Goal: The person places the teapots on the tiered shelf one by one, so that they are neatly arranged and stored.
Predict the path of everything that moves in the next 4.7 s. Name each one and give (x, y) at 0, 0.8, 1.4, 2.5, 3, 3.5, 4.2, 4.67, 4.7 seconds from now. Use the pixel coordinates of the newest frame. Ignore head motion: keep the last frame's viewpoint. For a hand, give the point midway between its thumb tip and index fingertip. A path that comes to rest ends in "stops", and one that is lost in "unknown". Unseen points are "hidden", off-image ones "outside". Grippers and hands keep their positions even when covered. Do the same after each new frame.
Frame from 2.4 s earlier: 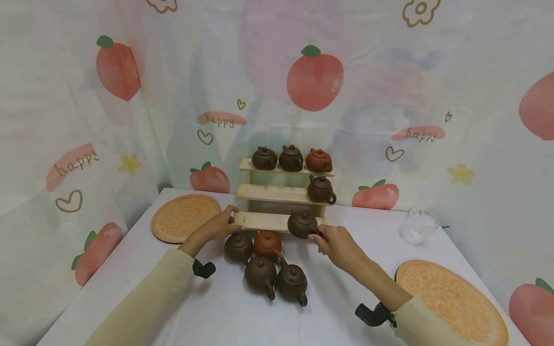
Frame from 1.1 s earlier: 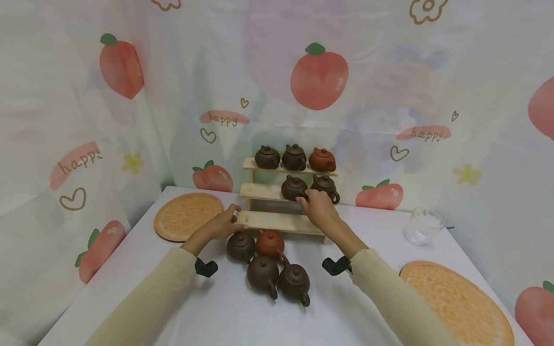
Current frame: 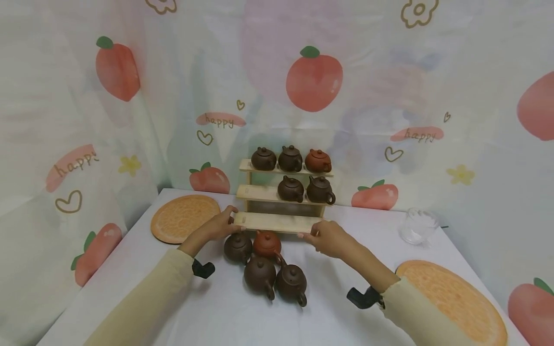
dark brown clay teapot: (291, 282) (291, 282) (293, 281) (300, 258) (284, 225) (264, 196) (260, 185) stops
right hand: (315, 240) (316, 304) (313, 298) (321, 275) (303, 242) (282, 213) (273, 195) stops

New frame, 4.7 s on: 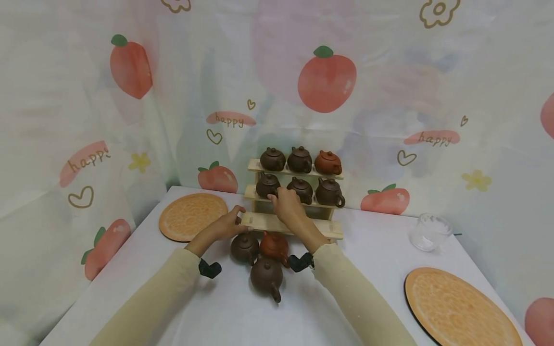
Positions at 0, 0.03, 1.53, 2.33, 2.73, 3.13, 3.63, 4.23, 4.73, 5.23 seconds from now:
red clay teapot: (274, 247) (274, 247) (274, 247) (282, 249) (296, 256) (309, 259) (321, 240) (332, 225) stops
right hand: (282, 195) (282, 195) (298, 261) (303, 266) (318, 274) (329, 275) (342, 260) (352, 244) stops

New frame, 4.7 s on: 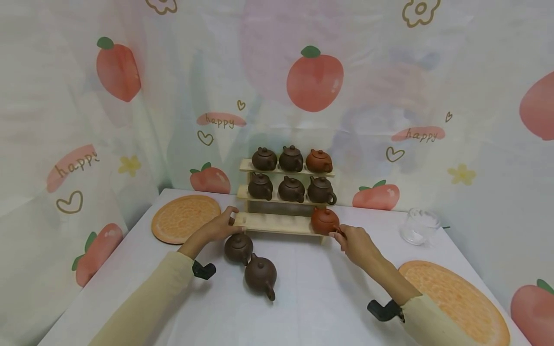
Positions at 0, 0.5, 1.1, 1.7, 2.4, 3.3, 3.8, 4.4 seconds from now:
round purplish-brown clay teapot: (261, 274) (261, 274) (261, 274) (261, 274) (263, 276) (278, 266) (286, 242) (292, 222)
right hand: (344, 238) (344, 239) (329, 272) (284, 298) (288, 289) (302, 278) (309, 258) (312, 238)

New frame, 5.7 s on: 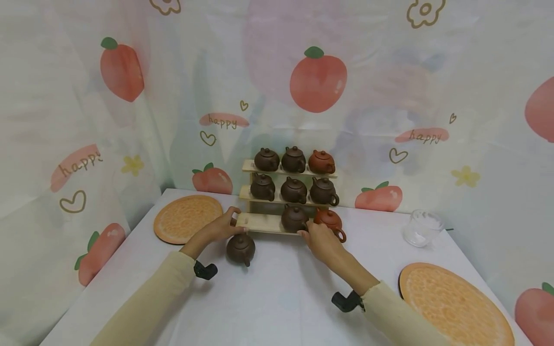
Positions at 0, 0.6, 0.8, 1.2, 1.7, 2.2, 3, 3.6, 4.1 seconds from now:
dark brown clay teapot: (241, 248) (241, 248) (241, 248) (241, 248) (241, 248) (242, 248) (243, 248) (256, 251) (261, 229)
right hand: (313, 233) (312, 234) (314, 233) (301, 235) (261, 268) (268, 259) (267, 258) (279, 259) (285, 241)

